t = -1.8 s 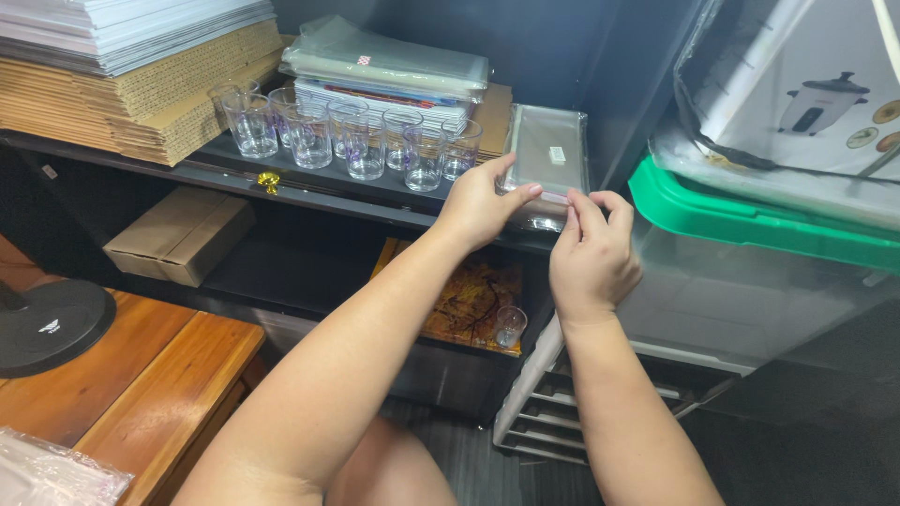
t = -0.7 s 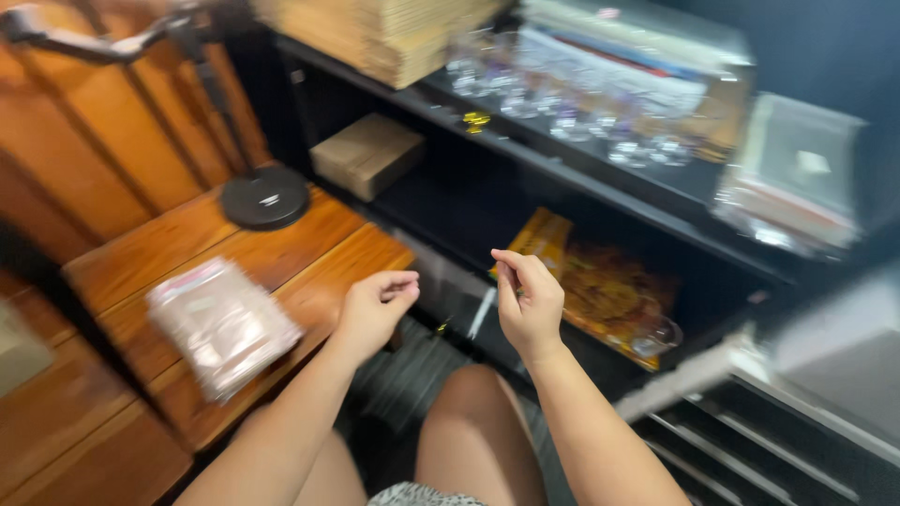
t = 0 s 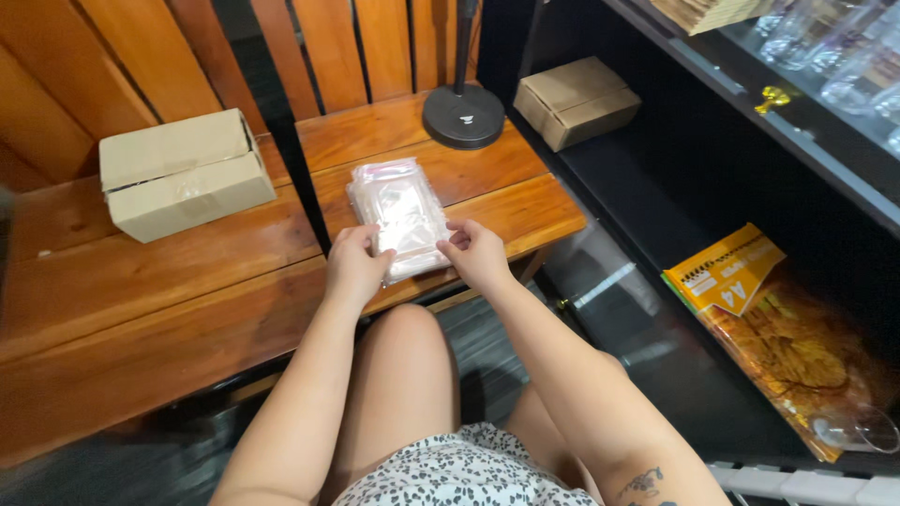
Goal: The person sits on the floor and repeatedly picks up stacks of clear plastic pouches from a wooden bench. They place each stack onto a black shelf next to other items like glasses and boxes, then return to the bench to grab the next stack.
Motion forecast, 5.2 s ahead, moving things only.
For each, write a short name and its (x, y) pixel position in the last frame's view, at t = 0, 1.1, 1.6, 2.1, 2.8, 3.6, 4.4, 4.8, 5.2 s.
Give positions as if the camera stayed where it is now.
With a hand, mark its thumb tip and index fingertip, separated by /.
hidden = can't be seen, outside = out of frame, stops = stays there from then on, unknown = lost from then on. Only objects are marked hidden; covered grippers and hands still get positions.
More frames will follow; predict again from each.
pack of clear plastic pouches: (404, 218) (407, 220) (406, 217) (421, 192) (891, 145) outside outside outside outside
left hand: (392, 253)/(377, 230) (387, 240)/(376, 232) (393, 259)/(377, 245) (412, 252)/(393, 221) (849, 283)/(839, 175) outside outside outside outside
right hand: (440, 246)/(448, 228) (426, 252)/(441, 241) (431, 252)/(439, 248) (456, 244)/(464, 226) outside outside outside outside outside

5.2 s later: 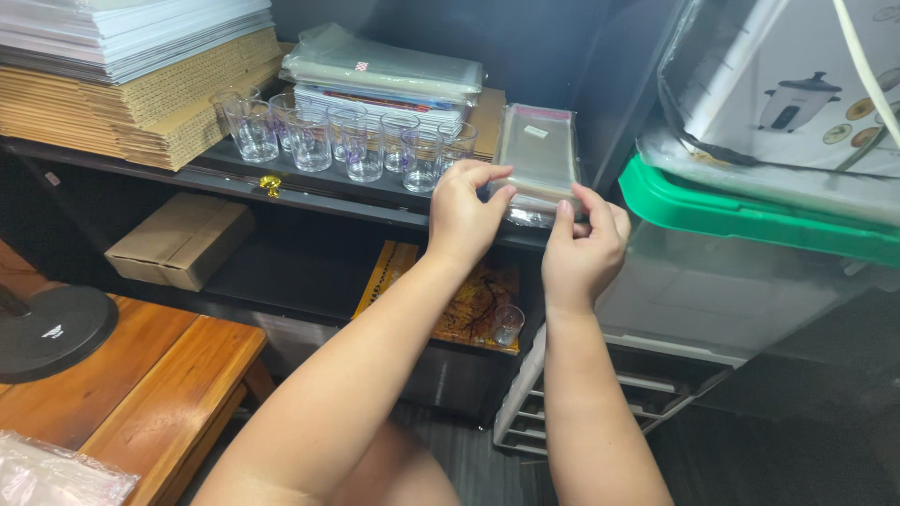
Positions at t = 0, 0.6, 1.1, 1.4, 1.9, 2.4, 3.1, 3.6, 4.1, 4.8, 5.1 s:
pack of clear plastic pouches: (539, 148) (508, 157) (508, 157) (508, 157) (508, 157) (508, 157) (508, 157) (508, 157) (508, 157) hidden hidden
pack of clear plastic pouches: (49, 477) (49, 477) (49, 477) (49, 477) (23, 491) (26, 485) (38, 442) (228, 309) (401, 163) (562, 124) (552, 144)
left hand: (512, 190)/(510, 170) (274, 357)/(268, 344) outside outside outside outside outside (184, 420)/(144, 380) (363, 279)/(336, 226) (526, 164)/(519, 138) (519, 168)/(519, 152)
right hand: (568, 206)/(578, 188) (356, 318)/(354, 311) (181, 444)/(173, 438) (99, 491)/(97, 477) outside outside (64, 489)/(67, 463) (247, 373)/(254, 347) (440, 261)/(449, 231) (585, 177)/(594, 162) (588, 181)/(591, 171)

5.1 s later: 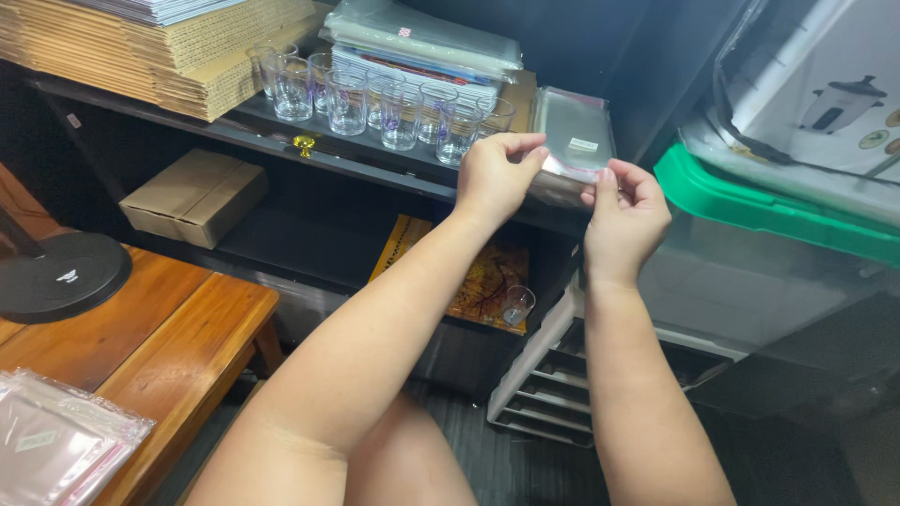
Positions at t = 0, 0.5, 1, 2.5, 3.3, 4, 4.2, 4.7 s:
pack of clear plastic pouches: (56, 443) (56, 443) (56, 443) (56, 443) (52, 443) (50, 430) (60, 424) (82, 419)
left hand: (544, 154)/(545, 138) (560, 167)/(544, 137) (557, 161)/(543, 139) outside outside outside outside (36, 503)/outside
right hand: (610, 171)/(614, 162) (611, 175)/(615, 174) (610, 182)/(617, 167) (112, 447)/(109, 427) (69, 480)/(97, 463) (69, 475)/(92, 442) (82, 462)/(109, 424) (102, 449)/(113, 427)

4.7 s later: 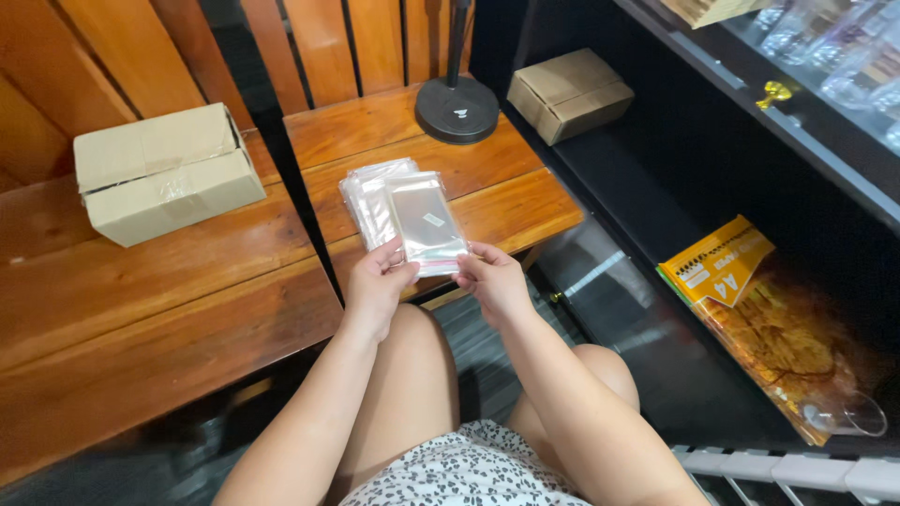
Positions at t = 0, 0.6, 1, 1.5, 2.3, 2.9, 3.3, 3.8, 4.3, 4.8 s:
pack of clear plastic pouches: (426, 224) (625, 185) outside outside outside outside outside outside outside outside
left hand: (419, 264)/(398, 236) (612, 282)/(600, 213) outside outside outside outside outside outside outside (641, 281)/(649, 273)
right hand: (456, 257)/(462, 246) (681, 278)/(697, 251) outside outside outside outside outside outside outside (793, 317)/(804, 308)

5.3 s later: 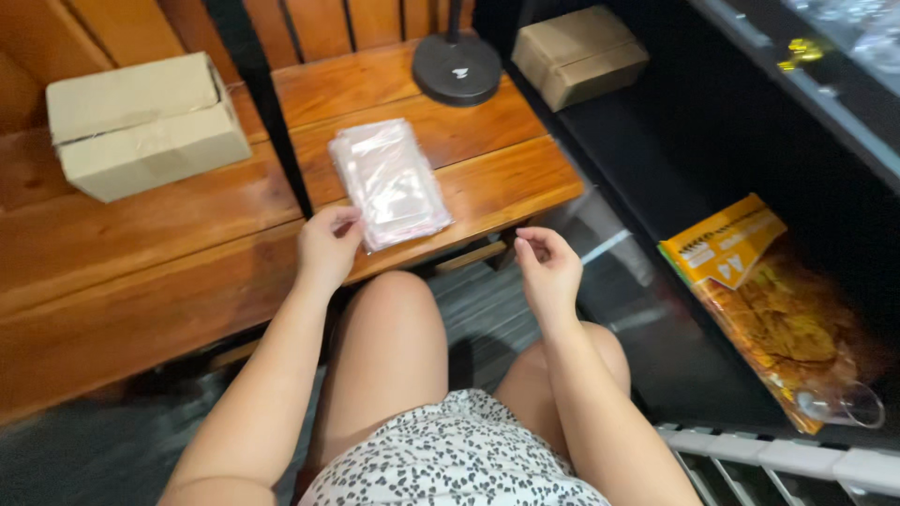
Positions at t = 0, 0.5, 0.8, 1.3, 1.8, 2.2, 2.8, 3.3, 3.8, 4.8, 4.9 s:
pack of clear plastic pouches: (391, 183) (397, 183) (400, 189) (423, 192) (464, 169) (557, 115) outside outside outside outside outside
left hand: (361, 224)/(358, 212) (371, 240)/(365, 219) (374, 240)/(372, 225) (404, 237)/(393, 219) (446, 235)/(435, 210) (522, 211)/(512, 165) outside outside outside outside outside
right hand: (522, 241)/(522, 232) (436, 229)/(441, 225) (430, 226)/(440, 228) (448, 236)/(456, 224) (496, 221)/(505, 208) (599, 201)/(614, 183) outside outside outside outside outside

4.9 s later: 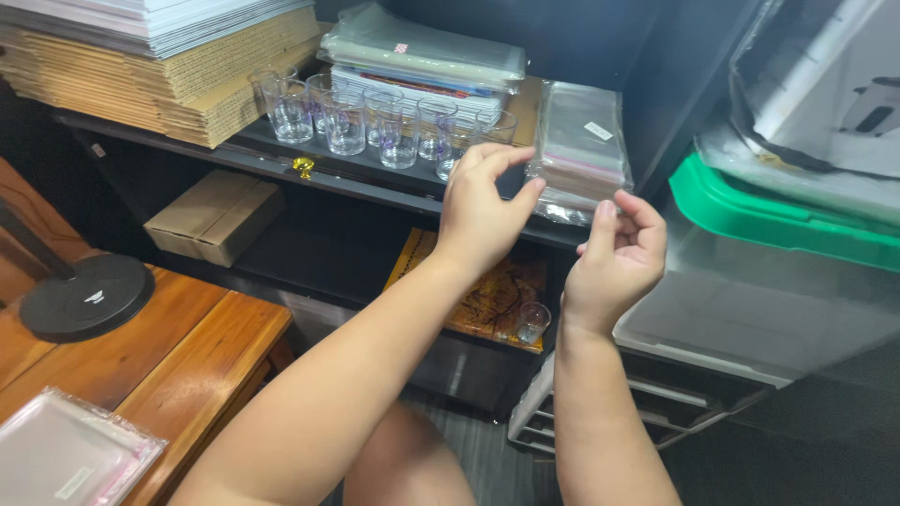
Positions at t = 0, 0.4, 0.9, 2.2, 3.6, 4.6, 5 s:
wider pack of clear plastic pouches: (73, 451) (73, 451) (73, 451) (51, 475) (321, 168) (595, 114) (590, 125)
left hand: (539, 182)/(532, 152) (325, 320)/(322, 303) outside outside (266, 276)/(237, 215) (546, 127)/(540, 101) (563, 156)/(547, 122)
right hand: (610, 202)/(621, 195) (411, 264)/(413, 254) (177, 413)/(174, 401) (95, 493)/(111, 476) (373, 252)/(379, 228) (651, 157)/(663, 138) (645, 170)/(654, 154)

